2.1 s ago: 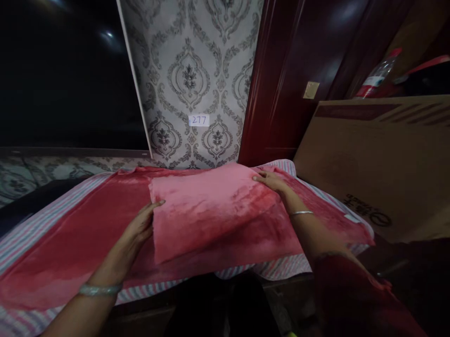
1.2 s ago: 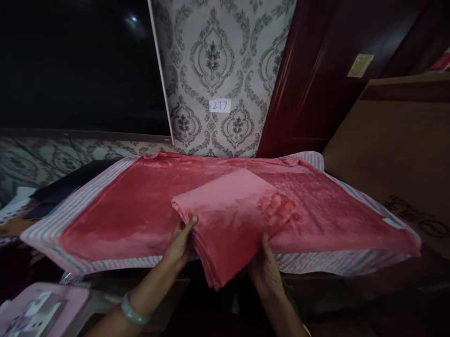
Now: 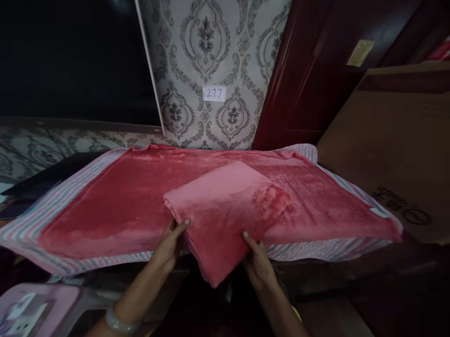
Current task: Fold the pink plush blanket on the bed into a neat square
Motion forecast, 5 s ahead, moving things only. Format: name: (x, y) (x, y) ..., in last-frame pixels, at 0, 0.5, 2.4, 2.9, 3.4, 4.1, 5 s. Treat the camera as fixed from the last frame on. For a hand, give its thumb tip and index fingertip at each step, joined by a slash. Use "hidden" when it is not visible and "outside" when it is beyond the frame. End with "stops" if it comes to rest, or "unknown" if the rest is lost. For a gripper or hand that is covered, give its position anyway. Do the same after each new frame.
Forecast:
folded pink plush blanket: (225, 215) (221, 214) (218, 212) (212, 221) (213, 226) (217, 227) (228, 207)
left hand: (194, 220)/(189, 210) (193, 219)/(189, 211) (192, 216)/(184, 206) (172, 200)/(173, 194) (159, 216)/(150, 204) (171, 229)/(153, 216) (176, 187)/(170, 183)
right hand: (244, 232)/(246, 224) (247, 229)/(247, 220) (280, 189)/(283, 188) (286, 237)/(287, 225) (257, 190)/(255, 181) (224, 190)/(219, 181) (246, 187)/(248, 186)

